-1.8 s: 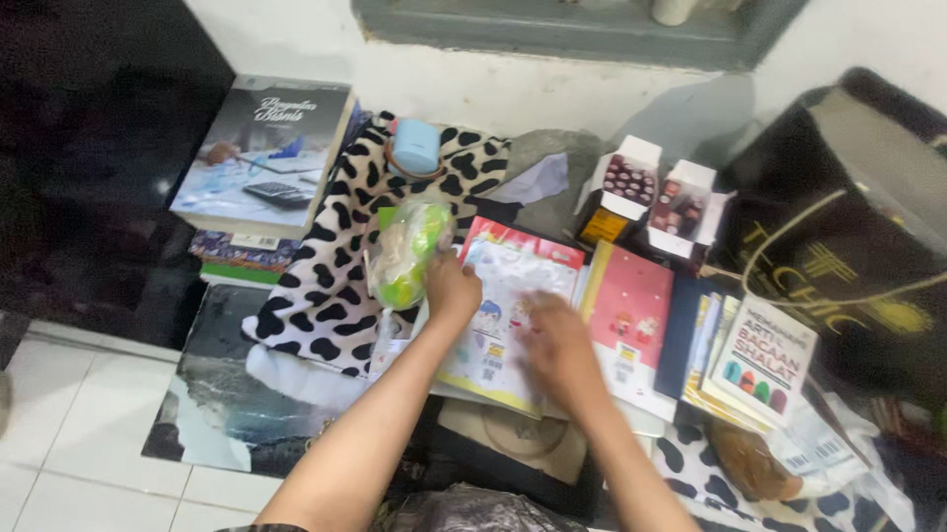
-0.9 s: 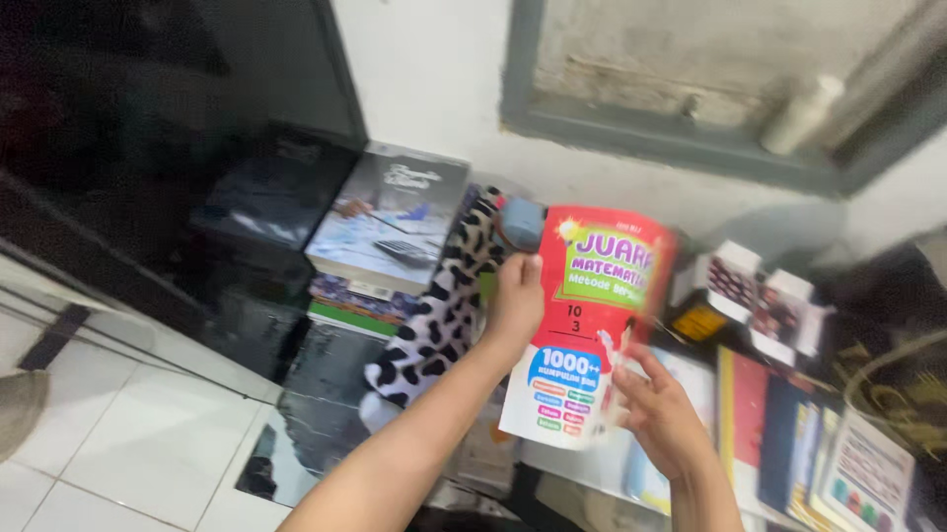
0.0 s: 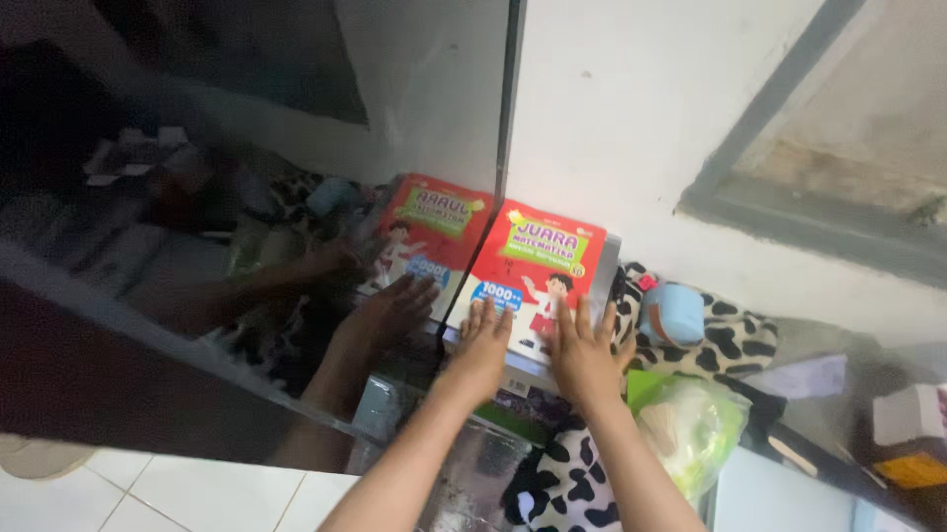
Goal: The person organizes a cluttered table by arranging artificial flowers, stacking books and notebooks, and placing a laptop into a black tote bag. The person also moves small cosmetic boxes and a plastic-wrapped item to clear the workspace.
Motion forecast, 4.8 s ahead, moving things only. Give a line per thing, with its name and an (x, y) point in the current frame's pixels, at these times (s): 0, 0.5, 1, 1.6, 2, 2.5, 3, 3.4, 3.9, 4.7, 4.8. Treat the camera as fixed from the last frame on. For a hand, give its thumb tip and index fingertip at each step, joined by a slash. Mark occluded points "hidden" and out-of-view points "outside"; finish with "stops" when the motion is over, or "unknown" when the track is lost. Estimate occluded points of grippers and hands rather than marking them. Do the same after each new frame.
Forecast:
red Juara Matematika book: (533, 281) (521, 329) stops
pink notebook with yellow spine: outside outside outside outside outside outside (769, 466) (559, 261) (537, 267) stops
left hand: (494, 352)/(506, 305) (610, 386)/(568, 329) outside outside outside outside/(916, 517) (742, 474)/(708, 434) (527, 321)/(511, 273) (498, 314)/(491, 285) (851, 463)/(843, 414) outside
right hand: (547, 339)/(562, 301) (666, 395)/(694, 364) outside outside outside outside outside/(861, 497) (599, 307)/(611, 288) (567, 310)/(582, 298) outside outside

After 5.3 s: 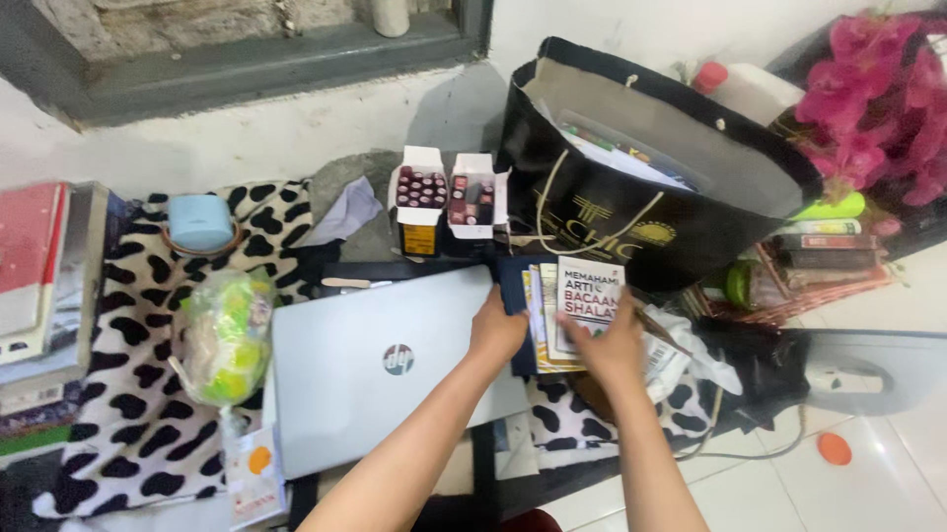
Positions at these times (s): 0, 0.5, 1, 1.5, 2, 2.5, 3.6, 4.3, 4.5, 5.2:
navy blue snap planner: (513, 303) (520, 282) (505, 306) (417, 294) (231, 316) (89, 324) (11, 249) (8, 232) stops
yellow and white booklet: (539, 318) (544, 288) (547, 297) hidden hidden hidden hidden (561, 368) (561, 368) (557, 286)
white Bacaan Shalat book: (589, 307) (579, 291) (586, 298) (580, 290) (580, 290) (580, 290) (580, 290) (580, 290) (574, 296) (586, 299)
small cream Surat book: (550, 313) (550, 313) (550, 313) (550, 313) (550, 313) (550, 313) (550, 313) (550, 313) (559, 313) (582, 311)
left hand: (524, 311)/(506, 293) (527, 306)/(506, 285) (484, 294)/(474, 281) (331, 292)/(339, 277) (69, 352)/(88, 312) outside outside (352, 321)/(351, 295) (497, 310)/(494, 291) (582, 335)/(571, 322)
right hand: (558, 319)/(624, 290) (535, 335)/(592, 281) (543, 341)/(594, 298) (420, 320)/(437, 289) (169, 356)/(198, 316) outside/(14, 303) outside (431, 320)/(441, 299) (580, 328)/(598, 315) (599, 321)/(625, 327)

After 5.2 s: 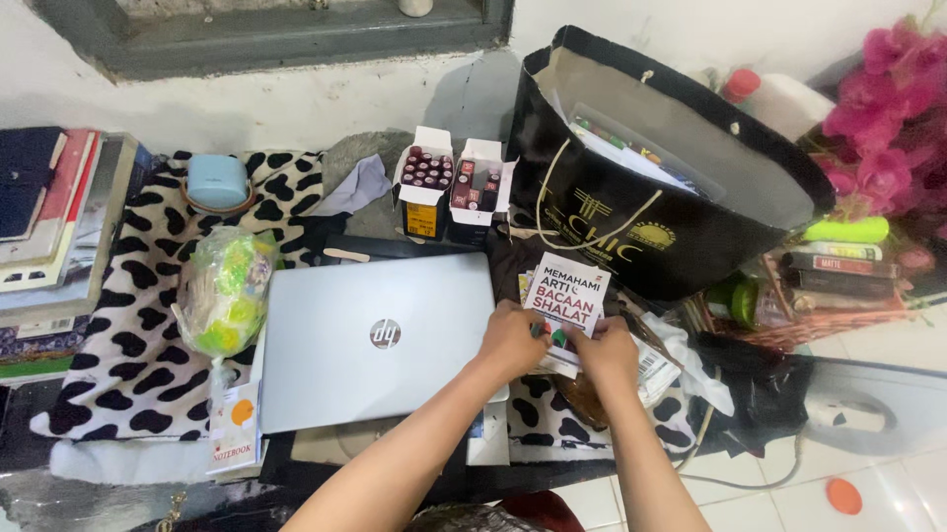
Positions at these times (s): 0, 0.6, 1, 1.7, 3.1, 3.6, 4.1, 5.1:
yellow and white booklet: (530, 288) (538, 300) (552, 321) (584, 291) (333, 276) (21, 182) (34, 175) (15, 162)
white Bacaan Shalat book: (565, 306) (599, 337) (622, 328) (579, 316) (523, 291) stops
small cream Surat book: (538, 334) (555, 315) (578, 332) (585, 307) hidden hidden hidden hidden
left hand: (546, 340)/(538, 326) (556, 334)/(540, 314) (544, 317)/(535, 312) (554, 336)/(547, 283) (239, 304)/(233, 289) outside outside (284, 269)/(298, 254)
right hand: (568, 329)/(596, 338) (613, 347)/(625, 346) (635, 327)/(635, 325) (596, 339)/(613, 310) (315, 306)/(320, 283) outside outside (379, 277)/(386, 263)

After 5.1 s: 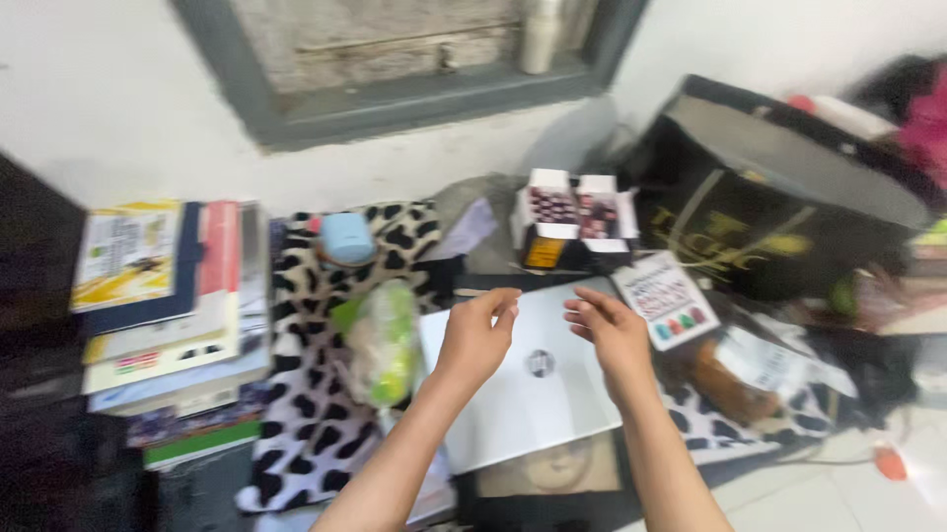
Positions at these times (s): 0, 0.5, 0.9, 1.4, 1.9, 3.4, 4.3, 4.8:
white Bacaan Shalat book: (666, 300) (665, 292) (692, 309) (719, 306) (733, 298) hidden hidden hidden
small cream Surat book: hidden hidden (722, 297) (739, 331) (715, 310) (148, 235) (150, 225) (150, 225)
light blue mini speaker with strap: (346, 238) (346, 238) (346, 238) (346, 238) (346, 238) (346, 238) (341, 231) (191, 457)
left hand: (512, 307)/(515, 292) (680, 315)/(662, 302) (688, 318)/(665, 314) (745, 318)/(727, 311) (714, 317)/(701, 295) (108, 281)/(89, 232) (214, 320)/(202, 289) (200, 483)/(93, 506)
right hand: (582, 306)/(576, 292) (706, 296)/(702, 281) (754, 311)/(739, 304) (790, 330)/(777, 317) (748, 324)/(750, 308) (137, 225)/(158, 230) (314, 241)/(317, 201) (172, 438)/(187, 424)

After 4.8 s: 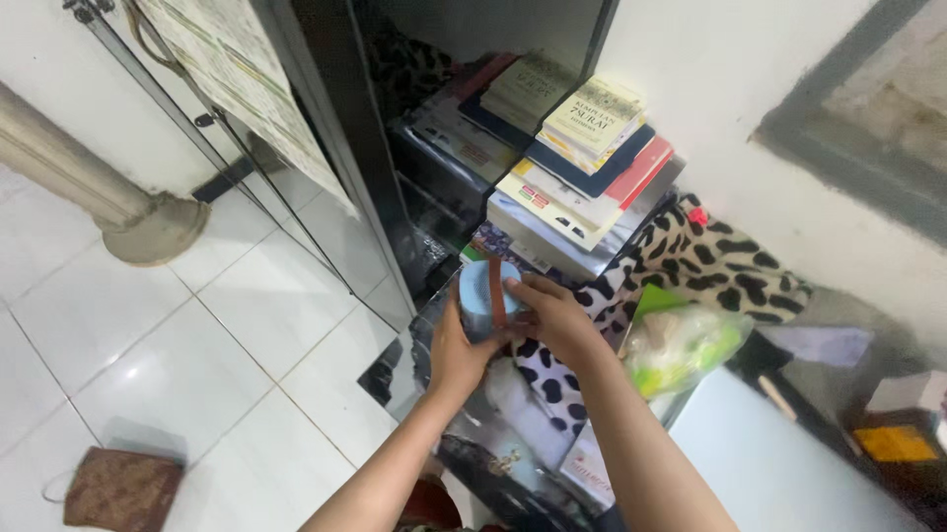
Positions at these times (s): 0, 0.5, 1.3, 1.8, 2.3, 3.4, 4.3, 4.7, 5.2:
light blue mini speaker with strap: (490, 297) (453, 297) (457, 293) (457, 293) (457, 293) (457, 293) hidden hidden hidden
plastic-wrapped green and white item: (681, 347) (681, 347) (668, 362) (597, 315) (445, 346) (502, 328) stops
silver HP laptop: (769, 465) (769, 465) (769, 465) (769, 465) (769, 465) outside hidden outside outside
left hand: (510, 329)/(460, 276) (449, 348)/(436, 308) (680, 375)/(655, 319) (576, 368)/(571, 302) (467, 393)/(443, 296) (825, 503)/(767, 481) outside outside outside
right hand: (517, 283)/(513, 278) (481, 308)/(481, 279) (676, 405)/(696, 393) (586, 389)/(614, 342) (487, 407)/(514, 375) outside unknown

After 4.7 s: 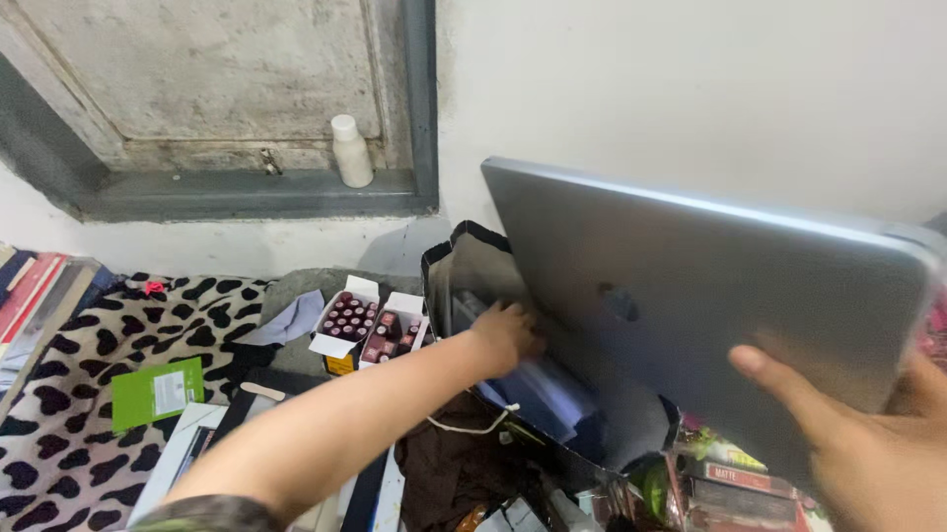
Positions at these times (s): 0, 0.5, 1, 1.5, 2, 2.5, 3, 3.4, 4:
silver HP laptop: (673, 318) (544, 305) (551, 314) (527, 335) (641, 287) (642, 299) (631, 343) (526, 326) (494, 334)
black tote bag with gold logo: (540, 369) (522, 419) (511, 409) (516, 403) (546, 371) (531, 373) (522, 385) (533, 423) (522, 385)
left hand: (511, 361)/(532, 354) (485, 377)/(509, 390) (482, 374)/(485, 374) (481, 356)/(490, 356) (465, 365)/(514, 288) (482, 372)/(502, 377) (491, 381)/(493, 380) (484, 378)/(487, 372) (480, 358)/(492, 365)
right hand: (755, 356)/(785, 340) (586, 332)/(615, 311) (596, 355)/(629, 334) (578, 387)/(600, 362) (738, 401)/(753, 340) (760, 408)/(782, 350) (710, 387)/(763, 346) (573, 346)/(605, 327) (533, 374)/(557, 351)

